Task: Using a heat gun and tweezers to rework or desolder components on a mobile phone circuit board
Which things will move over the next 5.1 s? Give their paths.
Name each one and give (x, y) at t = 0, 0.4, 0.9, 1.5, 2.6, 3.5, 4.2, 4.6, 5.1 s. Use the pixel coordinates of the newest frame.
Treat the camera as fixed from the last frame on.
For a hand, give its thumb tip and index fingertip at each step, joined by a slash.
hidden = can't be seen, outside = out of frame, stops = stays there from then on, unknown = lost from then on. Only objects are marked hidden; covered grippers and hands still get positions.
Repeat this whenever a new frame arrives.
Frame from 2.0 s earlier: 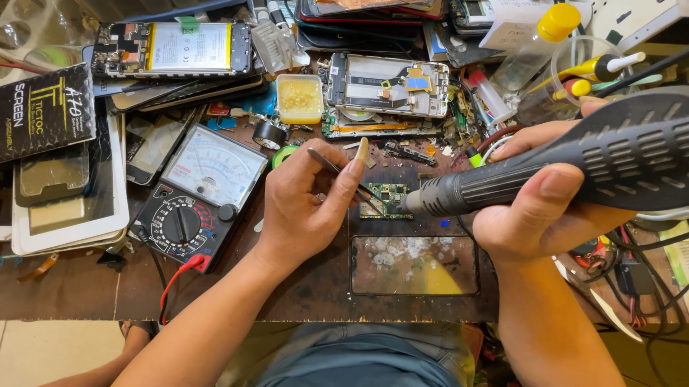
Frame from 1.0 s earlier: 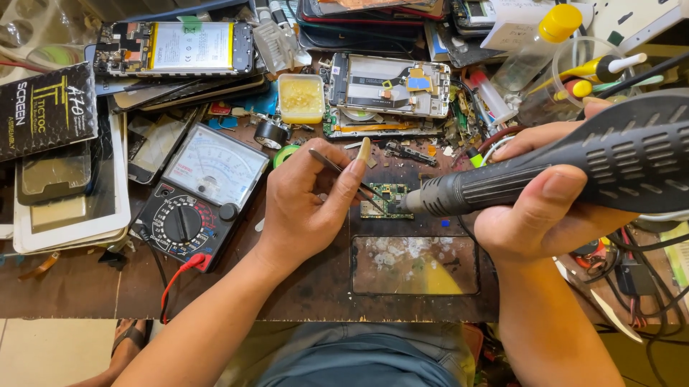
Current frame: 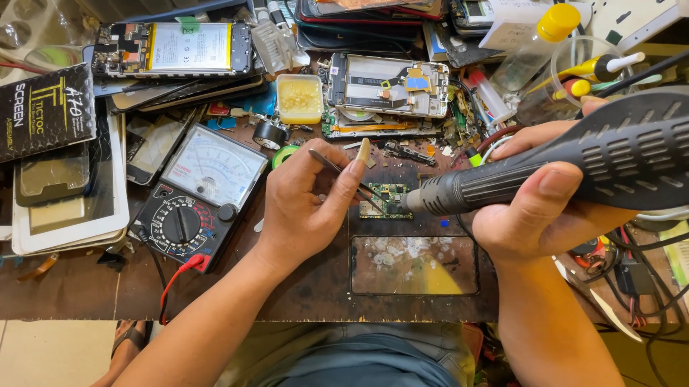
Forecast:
right hand: (562, 168)/(639, 123) (563, 167)/(646, 122) (560, 165)/(639, 117) (565, 169)/(651, 132) (561, 168)/(641, 127) (563, 163)/(626, 118) (565, 164)/(629, 116) (562, 164)/(634, 120) (562, 166)/(648, 128)

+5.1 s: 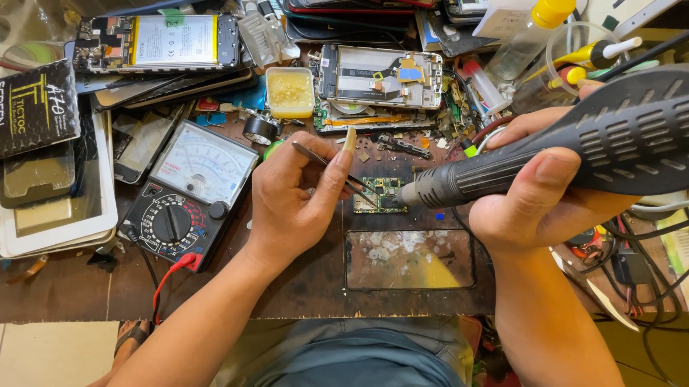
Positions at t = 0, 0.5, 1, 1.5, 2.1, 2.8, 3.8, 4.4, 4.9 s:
black hot air gun: (558, 152) (554, 152) (544, 160) (557, 150) stops
metal tweezers: (334, 170) (334, 170) (337, 171) (337, 172) (337, 171) (337, 171) (342, 171) (332, 166) (311, 169)
left hand: (344, 155)/(335, 167) (346, 154)/(335, 168) (348, 157)/(337, 169) (348, 156)/(338, 169) (347, 157)/(337, 169) (349, 157)/(338, 169) (356, 163)/(345, 173) (342, 153)/(335, 163) (321, 147)/(316, 163)
right hand: (557, 156)/(646, 115) (553, 154)/(630, 103) (539, 168)/(613, 111) (558, 155)/(643, 110) (561, 157)/(655, 118) (555, 157)/(643, 113) (568, 159)/(655, 116) (568, 157)/(648, 117) (564, 158)/(646, 111)

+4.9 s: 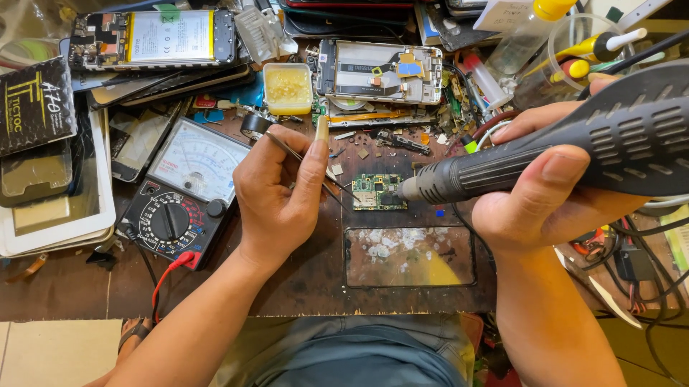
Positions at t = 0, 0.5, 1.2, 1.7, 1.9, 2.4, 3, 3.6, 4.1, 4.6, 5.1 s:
metal tweezers: (309, 167) (266, 147) (334, 169) (310, 145) (311, 149) (313, 152) (316, 152) (331, 163) stops
left hand: (319, 144)/(314, 161) (263, 134)/(269, 138) (347, 154)/(335, 164) (317, 137)/(310, 138) (319, 138)/(313, 143) (323, 140)/(317, 146) (324, 141)/(321, 148) (342, 150)/(335, 158) (347, 154)/(338, 163) stops
right hand: (566, 154)/(650, 105) (564, 156)/(649, 108) (564, 154)/(629, 105) (556, 154)/(650, 102) (557, 151)/(653, 102) (562, 152)/(647, 104) (554, 154)/(645, 101) (544, 157)/(645, 101) (555, 155)/(626, 108) (546, 157)/(636, 103) (558, 148)/(662, 108)

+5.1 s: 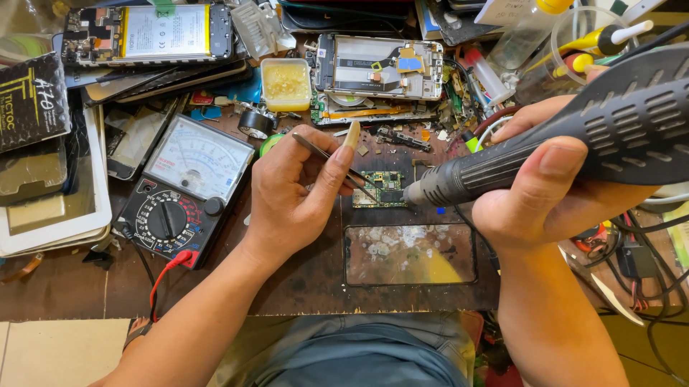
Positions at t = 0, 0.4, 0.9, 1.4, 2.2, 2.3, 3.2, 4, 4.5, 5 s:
left hand: (345, 150)/(336, 161) (343, 149)/(336, 158) (343, 149)/(334, 159) (345, 150)/(336, 159) (357, 157)/(346, 163) stops
right hand: (562, 144)/(669, 102) (576, 145)/(658, 97) (565, 146)/(665, 97) (578, 144)/(660, 96) (588, 138)/(659, 98) (577, 142)/(651, 100) (575, 138)/(660, 97) (579, 140)/(649, 103) (567, 138)/(650, 97) (579, 135)/(664, 99)

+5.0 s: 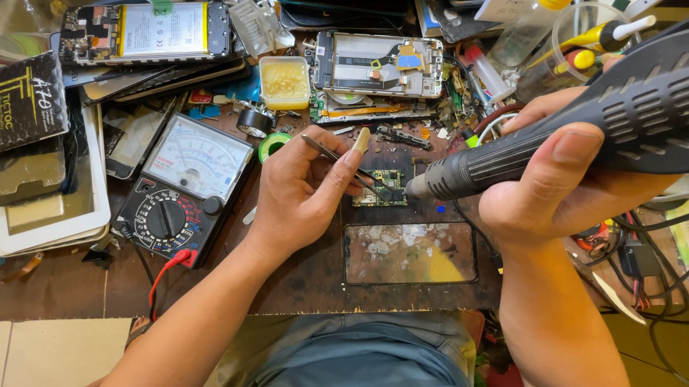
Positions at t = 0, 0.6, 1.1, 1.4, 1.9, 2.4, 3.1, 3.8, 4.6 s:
right hand: (579, 131)/(665, 94) (580, 132)/(649, 95) (583, 133)/(671, 93) (580, 134)/(655, 96) (581, 135)/(662, 97) (580, 135)/(676, 96) (582, 135)/(672, 97) (580, 136)/(667, 97) (577, 136)/(650, 86)

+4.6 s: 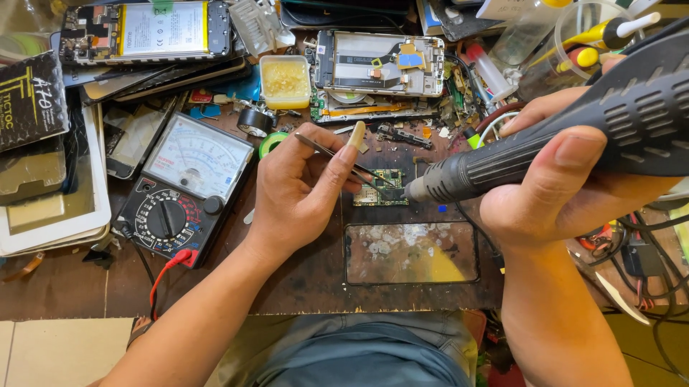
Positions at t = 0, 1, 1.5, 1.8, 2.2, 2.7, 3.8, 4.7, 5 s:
metal tweezers: (339, 160) (318, 160) (324, 161) (326, 161) (330, 161) (330, 163) (341, 164) (347, 171) (348, 171)
left hand: (354, 151)/(345, 158) (325, 139)/(320, 153) (331, 140)/(326, 154) (333, 140)/(330, 154) (337, 140)/(331, 155) (337, 142)/(333, 155) (357, 154)/(343, 165) (365, 161)/(352, 169) (366, 162)/(353, 170)
right hand: (580, 135)/(654, 85) (577, 140)/(665, 93) (574, 143)/(678, 90) (564, 145)/(662, 91) (568, 144)/(653, 91) (565, 141)/(652, 86) (567, 141)/(661, 83) (576, 138)/(685, 95) (568, 141)/(684, 100)

